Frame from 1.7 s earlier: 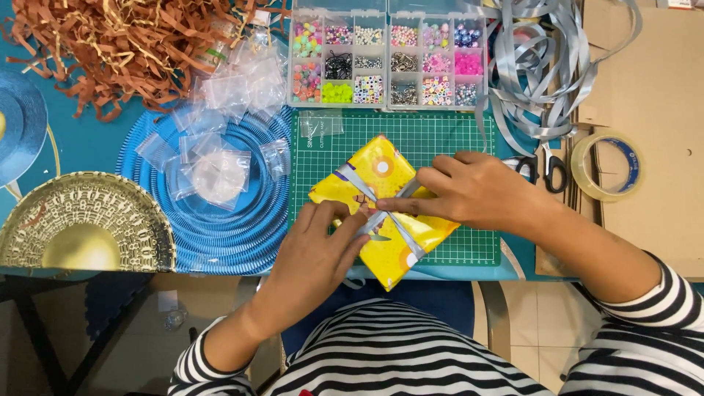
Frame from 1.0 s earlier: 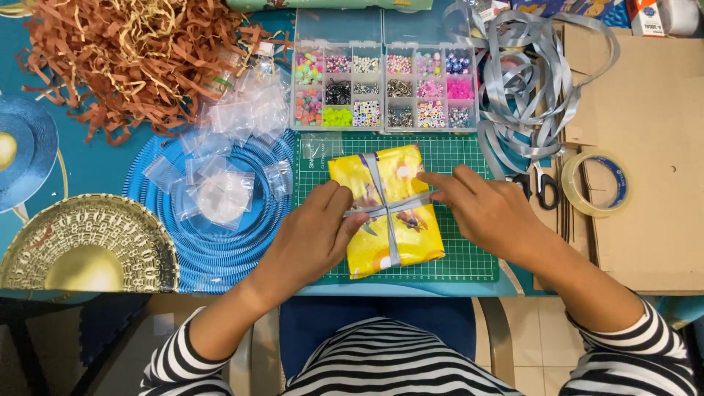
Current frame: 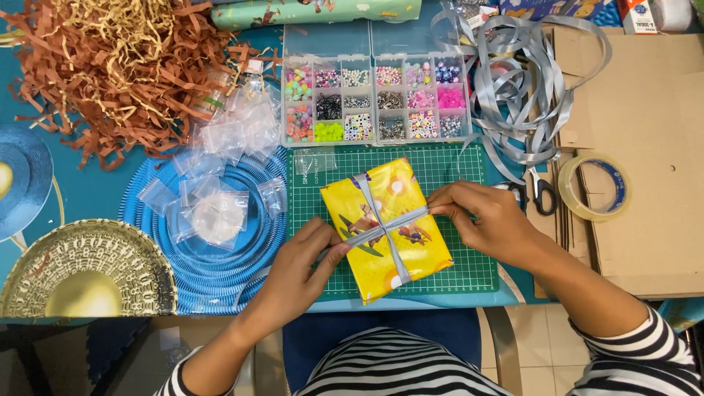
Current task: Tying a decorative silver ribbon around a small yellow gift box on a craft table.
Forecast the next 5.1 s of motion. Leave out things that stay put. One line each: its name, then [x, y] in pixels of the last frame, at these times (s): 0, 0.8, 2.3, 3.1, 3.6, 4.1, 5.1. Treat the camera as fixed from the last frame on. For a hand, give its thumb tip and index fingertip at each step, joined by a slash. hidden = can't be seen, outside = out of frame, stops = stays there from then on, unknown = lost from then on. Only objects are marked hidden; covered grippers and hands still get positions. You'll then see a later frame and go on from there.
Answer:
silver ribbon length for the bow: [385, 228] [384, 236] [374, 237] [384, 240] [384, 235] [383, 232] [368, 238]
left hand: [347, 249]/[343, 253] [339, 256]/[342, 258] [363, 258]/[366, 261] [373, 247]/[387, 237] [368, 241]/[382, 231] [371, 241]/[382, 224] [369, 246]/[377, 232]
right hand: [439, 210]/[433, 208] [431, 209]/[430, 211] [424, 214]/[425, 219] [413, 238]/[405, 232] [410, 226]/[408, 230] [408, 231]/[404, 231] [364, 234]/[369, 223]

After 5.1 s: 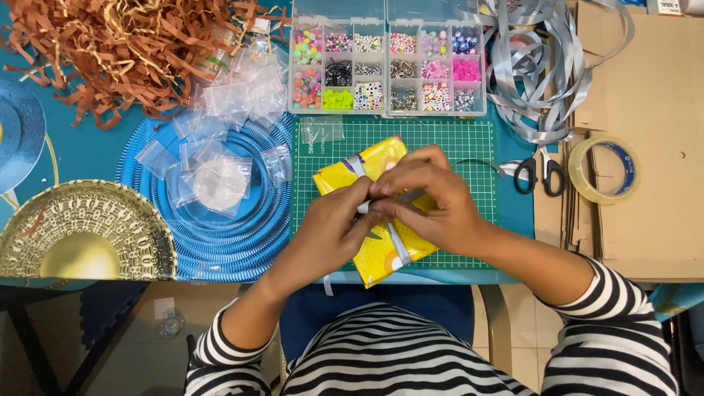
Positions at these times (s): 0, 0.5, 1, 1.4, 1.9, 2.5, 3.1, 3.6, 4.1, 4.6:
left hand: [377, 216]/[385, 202] [376, 213]/[389, 206] [375, 208]/[378, 200] [375, 214]/[380, 206] [383, 225]/[396, 215] [378, 234]/[391, 224] [375, 219]/[377, 213] [348, 237]/[352, 240] [331, 228]/[335, 227] [311, 224]/[319, 239]
right hand: [373, 202]/[379, 191] [392, 204]/[393, 196] [393, 225]/[391, 227] [391, 225]/[388, 221] [379, 217]/[374, 186] [393, 205]/[378, 206] [407, 198]/[401, 193] [428, 182]/[430, 179] [423, 189]/[419, 184] [424, 187]/[423, 188]

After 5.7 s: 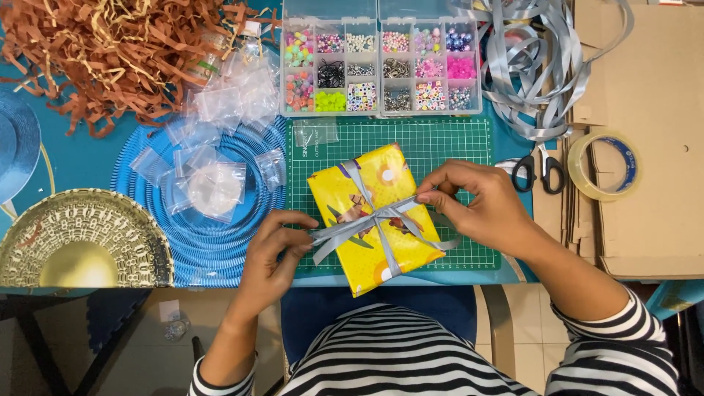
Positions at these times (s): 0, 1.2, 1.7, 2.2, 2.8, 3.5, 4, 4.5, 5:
yellow wrapped gift box: [376, 219] [376, 219] [376, 219] [376, 219] [376, 219] [376, 219] [373, 220] [381, 228] [388, 230]
silver ribbon length for the bow: [374, 217] [372, 218] [362, 226] [362, 227] [371, 221] [371, 220] [372, 221] [379, 229] [382, 222]
left hand: [301, 236]/[313, 248] [304, 236]/[300, 253] [336, 259]/[324, 263] [298, 279]/[295, 287] [343, 282]/[347, 272] [298, 256]/[295, 242] [301, 251]/[306, 244] [306, 249]/[308, 245] [312, 262]/[318, 247]
right hand: [424, 192]/[418, 189] [425, 194]/[420, 194] [364, 226]/[363, 211] [365, 223]/[368, 212] [423, 186]/[396, 171] [411, 219]/[405, 199] [422, 194]/[425, 195] [432, 209]/[429, 210] [442, 231]/[438, 193]

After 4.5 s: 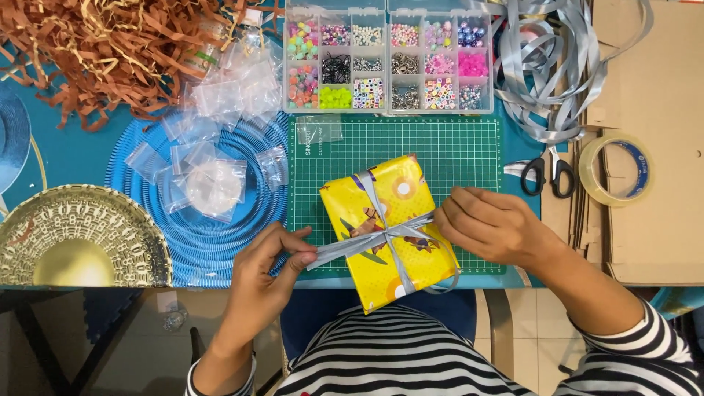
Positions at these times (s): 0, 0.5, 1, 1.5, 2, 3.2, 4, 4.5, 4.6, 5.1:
silver ribbon length for the bow: [387, 233] [390, 227] [391, 231] [410, 224] [401, 231] stops
black-handled scissors: [548, 171] [548, 171] [548, 171] [546, 172] [545, 173] [533, 235] [515, 233] [529, 198] [538, 199] [530, 193]
short silver ribbon offcut: hidden hidden hidden hidden hidden hidden hidden [543, 169] [552, 171] [519, 236]
left hand: [311, 253]/[314, 250] [319, 270]/[325, 254] [353, 270]/[353, 254] [409, 261]/[424, 226] [475, 172]/[500, 146] [485, 173]/[521, 172] [485, 195]/[532, 182] [486, 176]/[537, 157] [505, 180]/[545, 172] [495, 241]/[498, 232]
right hand: [440, 213]/[439, 214] [453, 238]/[449, 198] [446, 238]/[434, 199] [488, 199]/[475, 192] [545, 181]/[567, 169] [540, 249]/[527, 209] [505, 259]/[504, 221] [515, 218]/[533, 189] [520, 210]/[534, 197] [538, 242]/[534, 236]

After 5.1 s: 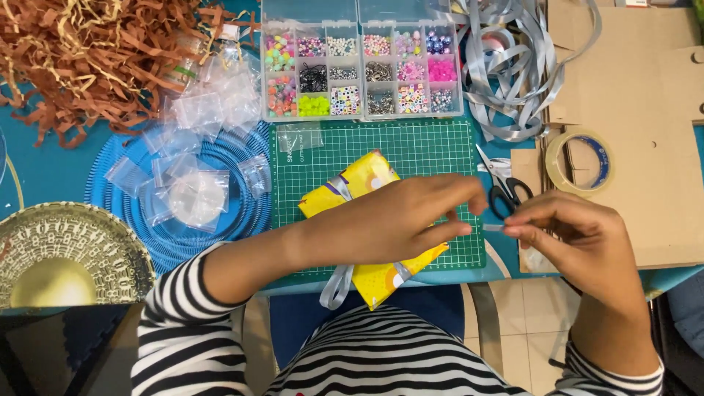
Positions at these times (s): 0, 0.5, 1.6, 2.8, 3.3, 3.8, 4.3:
silver ribbon length for the bow: [347, 267] [347, 267] [388, 207] [391, 205] [395, 210] [396, 206] [390, 205]
short silver ribbon offcut: [495, 228] [495, 255] hidden hidden hidden hidden hidden
left hand: [469, 230]/[472, 221] [319, 261]/[302, 206] [400, 275]/[408, 279] [417, 291]/[392, 256] [377, 222]/[399, 214] [382, 222]/[397, 223] [356, 197]/[367, 185]
right hand: [512, 232]/[509, 227] [500, 278]/[488, 243] [402, 274]/[408, 236] [422, 252]/[416, 244] [424, 244]/[419, 247] [436, 253]/[430, 259] [429, 296]/[445, 267]

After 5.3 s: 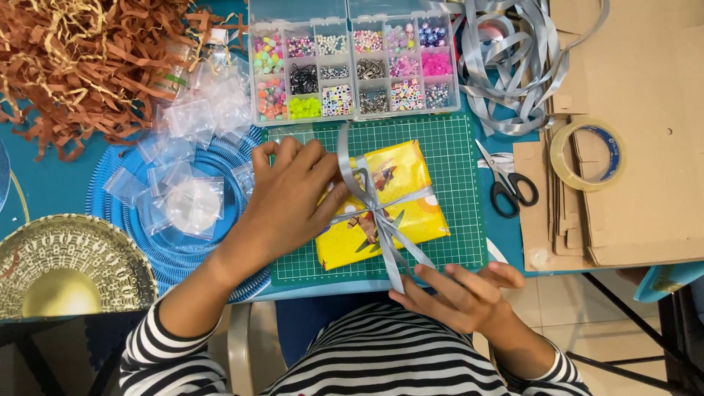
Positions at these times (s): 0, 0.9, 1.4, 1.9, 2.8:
left hand: [348, 184]/[332, 181] [363, 166]/[360, 174] [364, 162]/[365, 167] [351, 211]/[360, 175] [323, 247]/[305, 198]
right hand: [387, 294]/[406, 286] [410, 269]/[398, 278] [385, 291]/[397, 279] [420, 278]/[430, 262] [441, 216]/[428, 173]

